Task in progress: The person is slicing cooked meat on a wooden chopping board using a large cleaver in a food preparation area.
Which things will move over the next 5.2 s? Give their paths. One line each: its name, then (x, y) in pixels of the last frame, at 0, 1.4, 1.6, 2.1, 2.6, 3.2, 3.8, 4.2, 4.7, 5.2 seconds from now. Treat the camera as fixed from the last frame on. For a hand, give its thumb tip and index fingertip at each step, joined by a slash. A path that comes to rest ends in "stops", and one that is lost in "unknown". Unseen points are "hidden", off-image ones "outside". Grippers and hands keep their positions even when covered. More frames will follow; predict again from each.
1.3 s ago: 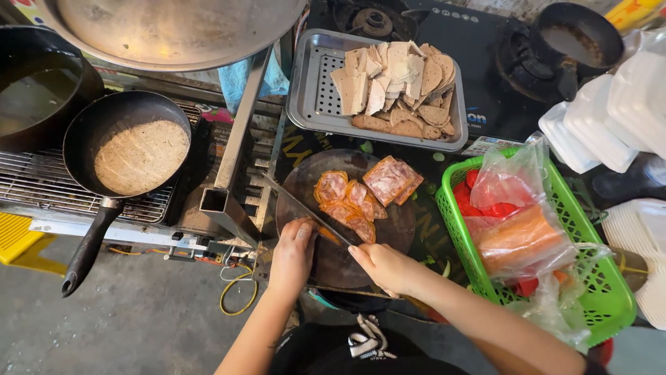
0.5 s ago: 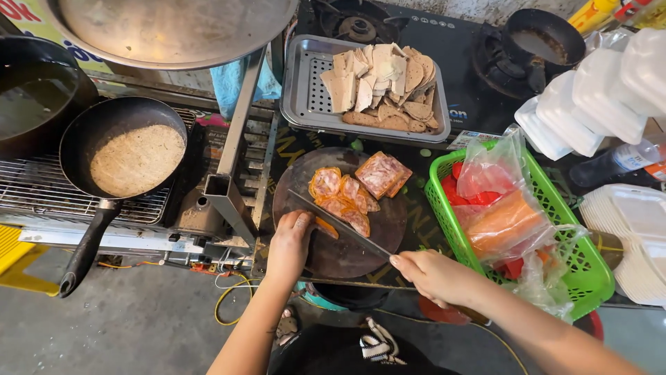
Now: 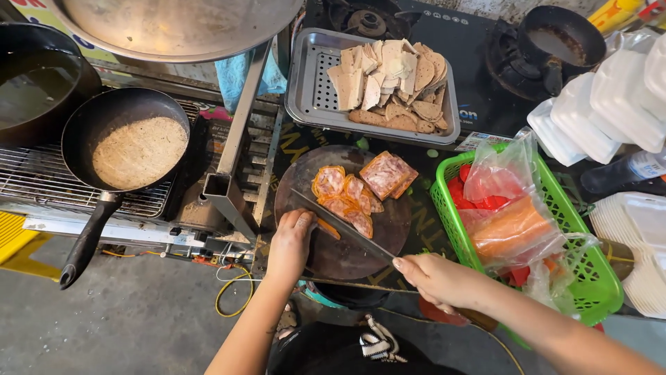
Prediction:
large cleaver with wooden handle: (356, 235) (317, 207) (329, 202) (407, 223) (403, 288) (346, 273) (374, 143) (452, 197) (500, 227) (397, 238)
pile of orange-edged meat slices: (346, 199) (346, 199) (346, 199) (336, 191) (340, 187) (326, 190) (333, 62) (328, 88) (328, 73) (328, 73)
marbled pink meat block: (385, 174) (385, 174) (385, 174) (385, 174) (385, 174) (385, 174) (385, 174) (385, 174) (394, 179) (342, 238)
left hand: (311, 226)/(313, 218) (314, 226)/(315, 222) (313, 229)/(314, 223) (387, 237)/(351, 184) (344, 193)/(339, 174) (338, 190)/(329, 171) (341, 58)/(332, 37) (336, 44)/(335, 42) (389, 194)/(375, 154) (347, 248)/(321, 214)
right hand: (396, 263)/(419, 284) (348, 222)/(357, 250) (359, 213)/(367, 244) (433, 241)/(440, 279) (429, 310)/(422, 344) (358, 276)/(347, 309) (402, 157)/(388, 191) (485, 237)/(465, 280) (530, 275)/(504, 312) (426, 291)/(433, 315)

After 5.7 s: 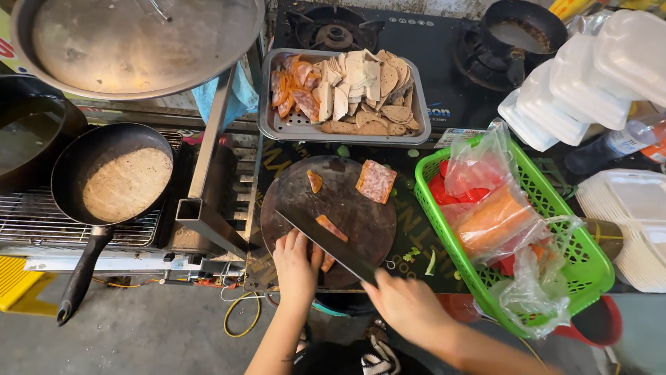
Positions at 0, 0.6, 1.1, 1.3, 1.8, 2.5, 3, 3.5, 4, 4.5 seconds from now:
large cleaver with wooden handle: (341, 253) (369, 267) (346, 220) (357, 259) (320, 219) (348, 251) (362, 253) (354, 254) (337, 233) (360, 259)
left hand: (319, 244)/(311, 230) (319, 240)/(307, 226) (346, 257)/(313, 223) (337, 255)/(308, 229) (337, 246)/(310, 224) (333, 252)/(311, 227) stops
right hand: (367, 286)/(379, 295) (398, 304)/(417, 304) (376, 249)/(392, 261) (389, 289)/(410, 289) (344, 247)/(362, 248) (375, 281)/(392, 286) (388, 282)/(404, 287) (383, 283)/(395, 293) (362, 263)/(377, 268) (392, 291)/(410, 294)

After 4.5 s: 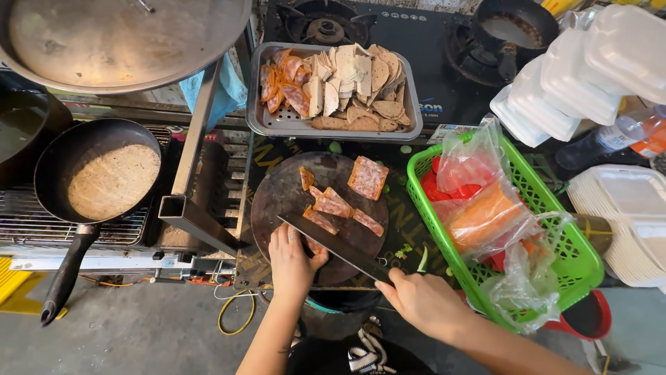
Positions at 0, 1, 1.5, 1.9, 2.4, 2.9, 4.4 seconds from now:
large cleaver with wooden handle: (350, 256) (342, 252) (318, 234) (314, 198) (319, 236) (322, 240) (346, 223)
left hand: (322, 248)/(296, 226) (325, 251)/(294, 220) (322, 243)/(299, 226) (325, 243)/(299, 221) (323, 242)/(300, 226) (326, 244)/(293, 225) (314, 243)/(306, 215)
right hand: (381, 288)/(399, 291) (372, 279)/(390, 282) (345, 262)/(365, 264) (343, 221)/(356, 243) (344, 261)/(365, 268) (359, 264)/(378, 280) (384, 264)/(392, 280)

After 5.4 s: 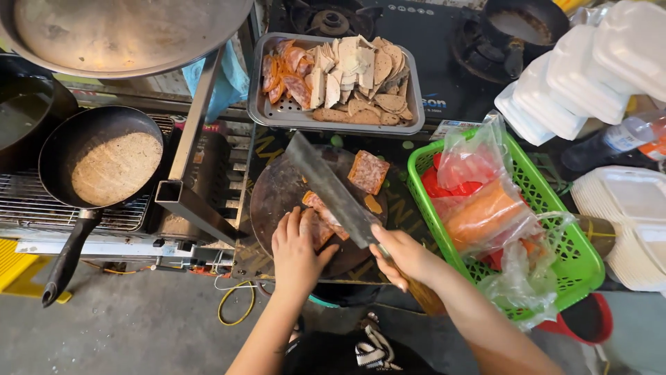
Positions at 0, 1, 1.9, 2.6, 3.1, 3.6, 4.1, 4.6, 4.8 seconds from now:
large cleaver with wooden handle: (343, 206) (346, 218) (322, 239) (338, 250) (307, 221) (328, 248) (317, 210) (327, 237) (311, 217)
marbled pink meat block: (318, 231) (318, 235) (316, 244) (317, 245) (318, 239) (315, 241) (317, 234) stops
left hand: (333, 251)/(310, 212) (333, 246)/(301, 212) (307, 237)/(297, 222) (309, 237)/(294, 218) (310, 233)/(297, 220) (309, 234)/(293, 217) (316, 234)/(300, 220) stops
right hand: (376, 228)/(378, 260) (372, 248)/(383, 273) (348, 267)/(368, 273) (369, 281)/(386, 289) (331, 249)/(348, 258) (365, 277)/(382, 289) (350, 228)/(363, 255) (362, 264)/(377, 288) (339, 237)/(349, 262)

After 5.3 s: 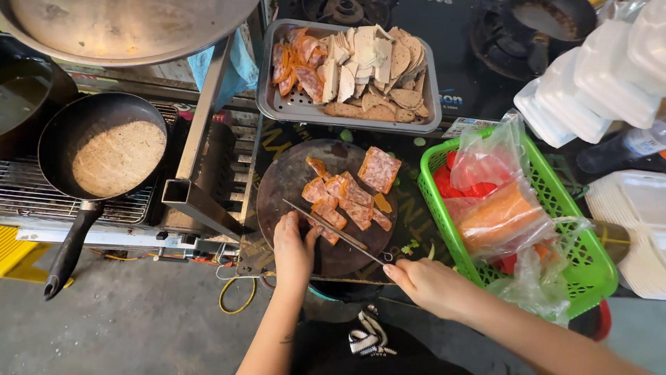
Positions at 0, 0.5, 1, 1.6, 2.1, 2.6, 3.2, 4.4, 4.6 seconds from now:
large cleaver with wooden handle: (347, 241) (335, 212) (346, 235) (332, 213) (337, 229) (326, 213) (338, 233) (330, 225) (327, 222)
right hand: (387, 268)/(411, 289) (369, 232)/(381, 261) (393, 257)/(403, 285) (366, 231)/(377, 259) (375, 254)/(382, 280) (354, 224)/(362, 256) (380, 258)/(387, 284) (370, 251)/(379, 282) (360, 251)/(376, 281)

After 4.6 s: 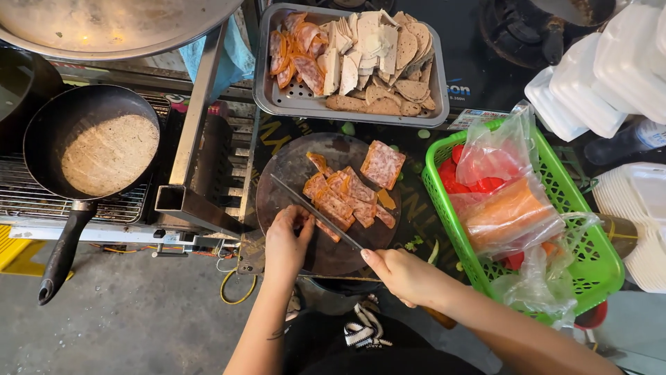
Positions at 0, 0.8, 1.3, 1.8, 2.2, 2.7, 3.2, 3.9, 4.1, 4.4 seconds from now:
large cleaver with wooden handle: (330, 222) (327, 212) (330, 225) (320, 218) (317, 211) (332, 203) (355, 204) (375, 214) (385, 217) (395, 218)
marbled pink meat block: (326, 230) (321, 229) (324, 232) (323, 232) (322, 230) (324, 234) (324, 231) (332, 213) (331, 210) (335, 218)
left hand: (311, 219)/(306, 221) (313, 223)/(307, 219) (310, 221)/(305, 218) (308, 219)/(305, 218) (309, 222)/(307, 219) (313, 225)/(307, 216) (341, 247)/(301, 214) (345, 205)/(352, 202) (342, 211)/(348, 211) (363, 211)/(369, 211)
right hand: (365, 252)/(382, 283) (357, 221)/(361, 256) (366, 255)/(372, 285) (356, 251)/(362, 269) (346, 239)/(355, 273) (362, 209)/(367, 242) (385, 213)/(404, 239) (404, 226)/(418, 257) (418, 234)/(430, 266) (424, 236)/(435, 269)

